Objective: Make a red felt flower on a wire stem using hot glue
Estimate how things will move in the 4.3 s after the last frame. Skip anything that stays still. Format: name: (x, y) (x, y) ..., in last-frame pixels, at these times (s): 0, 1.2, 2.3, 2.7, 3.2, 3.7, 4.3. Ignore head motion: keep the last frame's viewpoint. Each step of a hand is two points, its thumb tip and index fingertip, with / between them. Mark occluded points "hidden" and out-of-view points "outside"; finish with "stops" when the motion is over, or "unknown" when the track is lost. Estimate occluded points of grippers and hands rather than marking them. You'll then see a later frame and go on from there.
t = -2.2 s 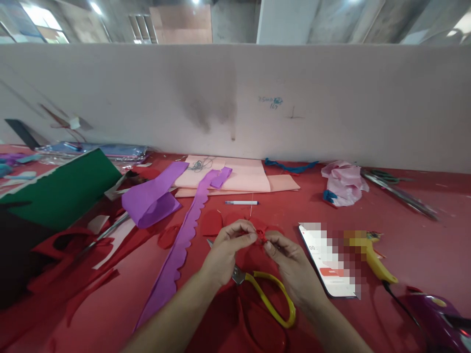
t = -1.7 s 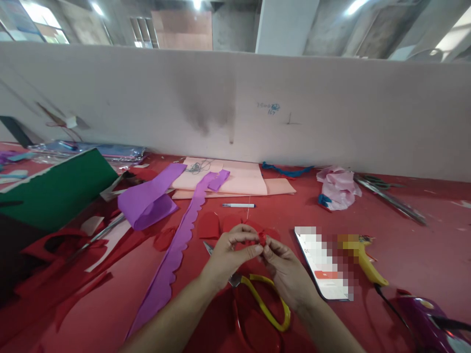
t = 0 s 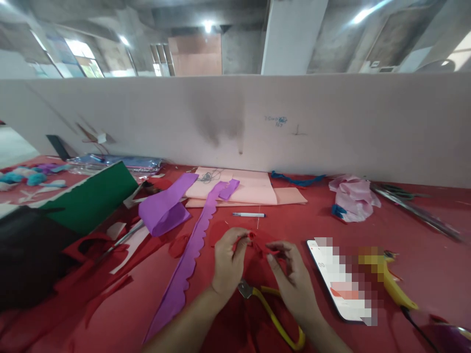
red felt flower bud on wire stem: (252, 237) (268, 239) (276, 242) (274, 239) (282, 248) (275, 240) (273, 241)
left hand: (250, 237)/(254, 236) (270, 249)/(266, 252) (278, 254)/(273, 255) (274, 252)/(270, 250) (276, 256)/(272, 255) (274, 252)/(269, 247) (271, 250)/(269, 253)
right hand: (271, 256)/(272, 248) (274, 248)/(270, 245) (276, 247)/(276, 253) (278, 242)/(270, 244) (274, 253)/(272, 255) (276, 249)/(272, 244) (278, 250)/(274, 247)

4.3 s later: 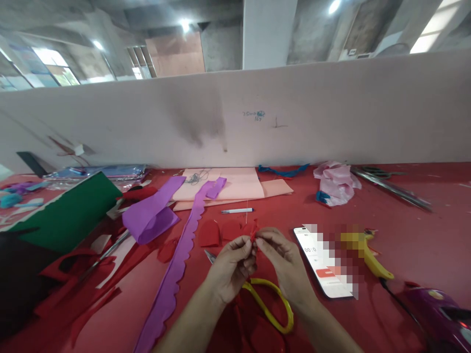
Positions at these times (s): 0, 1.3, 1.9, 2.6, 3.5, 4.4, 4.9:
red felt flower bud on wire stem: (254, 233) (258, 234) (258, 245) (253, 236) (260, 250) (192, 212) (185, 211)
left hand: (252, 242)/(252, 246) (258, 246)/(255, 248) (256, 251)/(254, 246) (253, 244)/(252, 245) (257, 253)/(255, 254) (201, 216)/(197, 223) (193, 215)/(190, 222)
right hand: (258, 241)/(255, 239) (261, 240)/(256, 241) (256, 252)/(251, 247) (257, 246)/(254, 239) (267, 244)/(265, 247) (254, 240)/(248, 238) (253, 227)/(254, 225)

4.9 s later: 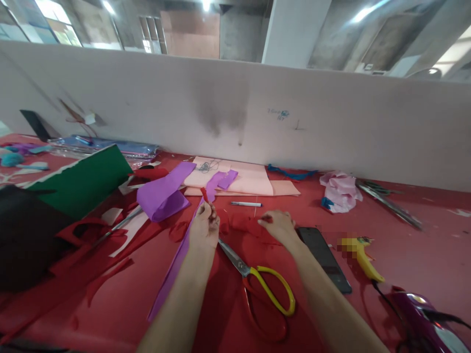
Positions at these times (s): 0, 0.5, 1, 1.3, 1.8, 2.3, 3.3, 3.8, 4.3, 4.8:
red felt flower bud on wire stem: (205, 196) (227, 201) (228, 202) (229, 201) (221, 198) (221, 199) (220, 198) (195, 193) (228, 201) (230, 206)
left hand: (211, 201)/(208, 207) (230, 210)/(228, 211) (230, 210)/(229, 211) (231, 211)/(231, 212) (224, 209)/(224, 209) (224, 207)/(221, 209) (222, 206)/(221, 208) (202, 200)/(201, 201) (229, 210)/(228, 211) (229, 212)/(230, 214)
right hand: (262, 221)/(263, 220) (262, 226)/(263, 225) (276, 215)/(275, 215) (271, 235)/(275, 234) (267, 230)/(270, 232) (246, 222)/(250, 219) (244, 216)/(245, 215) (248, 218)/(245, 213) (252, 225)/(245, 226) (247, 223)/(243, 225)

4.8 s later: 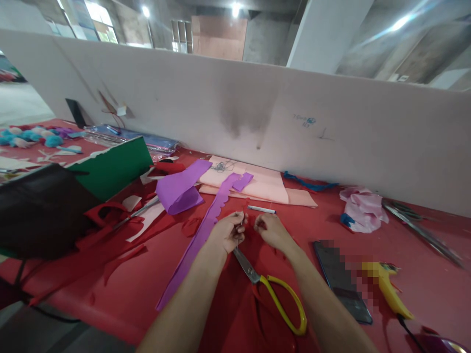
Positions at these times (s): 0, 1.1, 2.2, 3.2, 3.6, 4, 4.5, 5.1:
red felt flower bud on wire stem: (245, 209) (244, 210) (284, 230) (285, 226) (289, 225) (289, 225) (287, 225) (287, 222)
red felt petal: (252, 224) (258, 224) (296, 232) (298, 229) (301, 234) stops
left hand: (244, 214)/(245, 217) (258, 218)/(248, 221) (287, 236)/(279, 230) (279, 232)/(276, 231) (280, 233)/(281, 234) (276, 235)/(279, 235) stops
right hand: (259, 229)/(255, 230) (263, 218)/(264, 212) (296, 228)/(293, 224) (295, 230)/(289, 224) (289, 233)/(289, 226) (288, 234)/(288, 225) (288, 235)/(287, 226) (289, 234)/(289, 223)

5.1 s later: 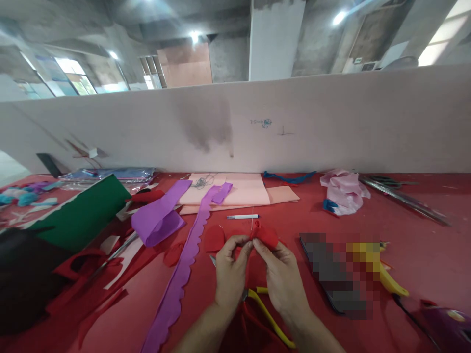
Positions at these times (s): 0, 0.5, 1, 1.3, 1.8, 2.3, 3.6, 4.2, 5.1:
red felt flower bud on wire stem: (255, 228) (255, 230) (255, 229) (254, 231) (252, 233) (251, 234) (253, 240) (254, 247) (248, 231)
right hand: (256, 242)/(256, 229) (255, 243)/(254, 234) (256, 242)/(254, 226) (254, 242)/(250, 231) (252, 246)/(250, 238) (252, 248)/(251, 240) (253, 249)/(259, 238) (251, 258)/(253, 246) (251, 246)/(249, 238)

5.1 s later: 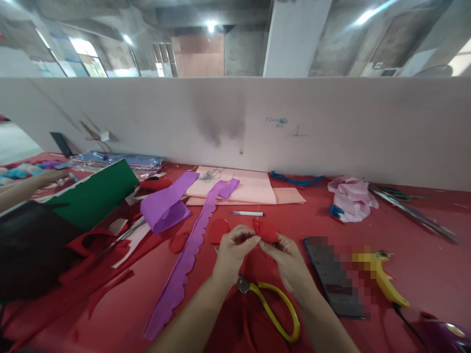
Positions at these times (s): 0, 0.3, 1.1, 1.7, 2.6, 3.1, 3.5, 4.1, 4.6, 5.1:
red felt flower bud on wire stem: (257, 227) (256, 226) (252, 231) (248, 230) (249, 234) (253, 236) stops
red felt petal: (268, 233) (268, 231) (266, 233) (256, 238) (258, 244) (261, 246) stops
yellow and red hot glue gun: (375, 265) (375, 265) (375, 265) (375, 265) (397, 258) (307, 288) (299, 281) (298, 279) (301, 282) (305, 283)
right hand: (259, 241)/(257, 233) (260, 240)/(258, 234) (260, 245)/(256, 236) (357, 237)/(353, 231) (381, 253)/(375, 257) (297, 279)/(305, 302) (288, 277)/(297, 295) (284, 277)/(300, 298) (286, 283)/(306, 312) (290, 283)/(308, 315)

